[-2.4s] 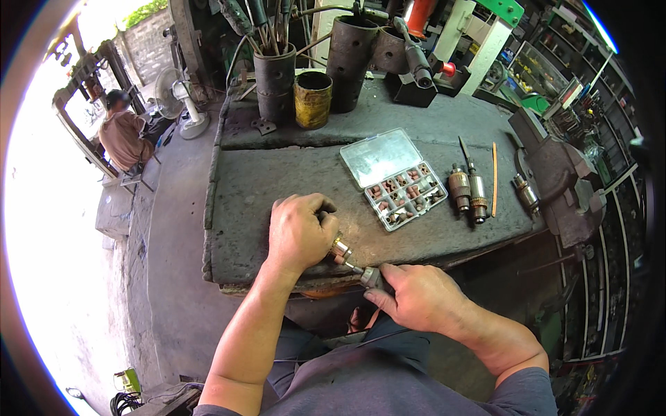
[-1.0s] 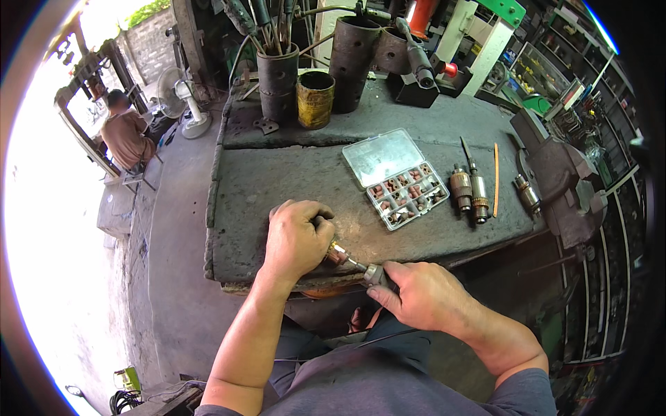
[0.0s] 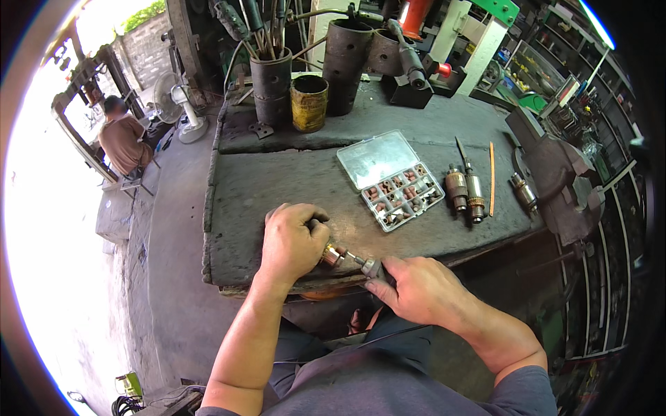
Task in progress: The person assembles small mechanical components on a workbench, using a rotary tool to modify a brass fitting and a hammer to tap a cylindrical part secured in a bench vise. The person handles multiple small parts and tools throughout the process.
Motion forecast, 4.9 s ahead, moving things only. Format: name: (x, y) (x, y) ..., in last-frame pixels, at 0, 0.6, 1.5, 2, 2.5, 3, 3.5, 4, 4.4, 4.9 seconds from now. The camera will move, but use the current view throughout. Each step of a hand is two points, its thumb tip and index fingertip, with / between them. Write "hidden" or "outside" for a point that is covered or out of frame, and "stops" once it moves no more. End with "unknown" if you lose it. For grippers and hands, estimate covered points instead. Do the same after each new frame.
grey corded rotary tool: (379, 271) (426, 298) (223, 241) (225, 199) (229, 208) stops
motor armature with copper commutator: (329, 253) (312, 242) (312, 242) (312, 242) (312, 242) (312, 242) (312, 242) (325, 242) (335, 247) (334, 249)
orange hacksaw blade: (492, 179) (492, 179) (492, 179) (484, 167) (503, 175) (346, 297) (409, 269) (373, 272) (360, 262) (355, 258)
left hand: (314, 224)/(321, 218) (278, 191)/(285, 183) (253, 285)/(212, 246) (250, 220)/(232, 198) (247, 235)/(210, 203) (365, 308)/(368, 299) (379, 310)/(374, 291) (334, 207)/(324, 198) (341, 211)/(328, 203) (342, 211)/(327, 203)
right hand: (370, 285)/(393, 276) (424, 291)/(411, 278) (468, 207)/(468, 203) (485, 187)/(488, 185) (514, 200)/(515, 191) (388, 327)/(389, 330) (399, 279)/(393, 253) (368, 280)/(365, 265) (365, 267)/(365, 268) (362, 264)/(362, 262)

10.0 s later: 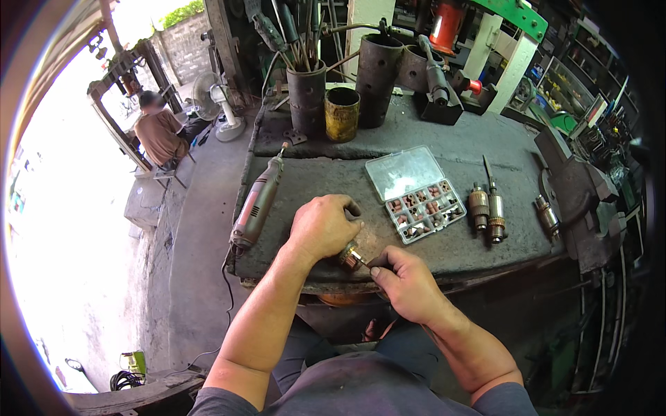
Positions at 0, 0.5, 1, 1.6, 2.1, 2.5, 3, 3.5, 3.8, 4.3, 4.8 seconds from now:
orange hacksaw blade: (369, 268) (370, 266) (372, 268) (367, 269) (370, 274) (368, 271) (368, 270) (366, 268) (370, 268) (423, 326) (426, 330)
right hand: (374, 271)/(372, 274) (377, 271)/(376, 271) (376, 271)/(377, 273) (372, 265)/(372, 263) (372, 276)/(372, 278) (372, 274)/(372, 274) (372, 273)/(373, 273) (366, 266)/(365, 264) (369, 267)/(367, 266) (365, 265)/(361, 261) (367, 268)/(367, 265)

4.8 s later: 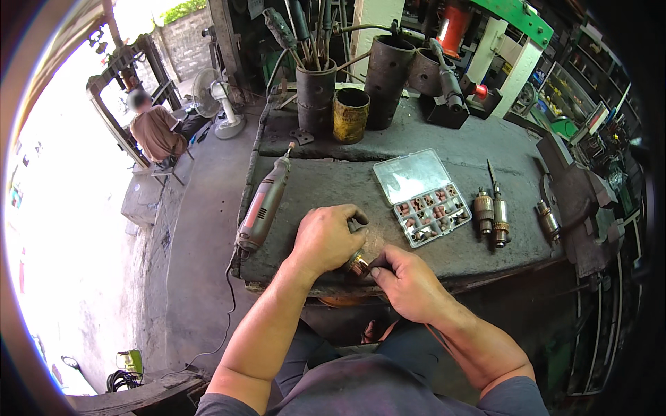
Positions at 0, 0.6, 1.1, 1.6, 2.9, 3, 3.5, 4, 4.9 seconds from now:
orange hacksaw blade: (433, 333) (432, 333) (434, 334) (374, 275) hidden hidden (375, 274) stops
left hand: (363, 231)/(358, 220) (363, 232)/(360, 222) (359, 233)/(359, 221) (359, 234)/(358, 222) (349, 233)/(350, 224) (349, 234)/(350, 225) (358, 233)/(357, 225) stops

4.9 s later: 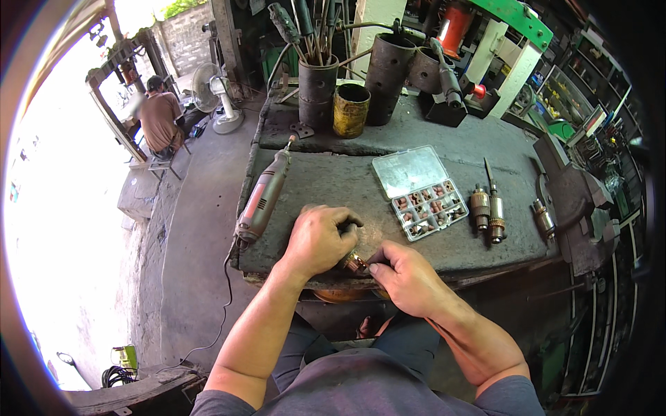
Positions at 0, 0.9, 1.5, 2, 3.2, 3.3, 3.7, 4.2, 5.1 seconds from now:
orange hacksaw blade: (368, 267) (433, 332) (431, 332) (367, 268) (369, 270) (370, 271) (437, 332) (437, 331) (405, 335)
right hand: (372, 267)/(371, 267) (372, 265)/(374, 268) (370, 265)/(372, 265) (370, 267)/(371, 269) (375, 269)/(377, 275) (374, 268)/(375, 273) (376, 272)/(377, 277) (373, 268)/(373, 271) (407, 342)/(411, 337)

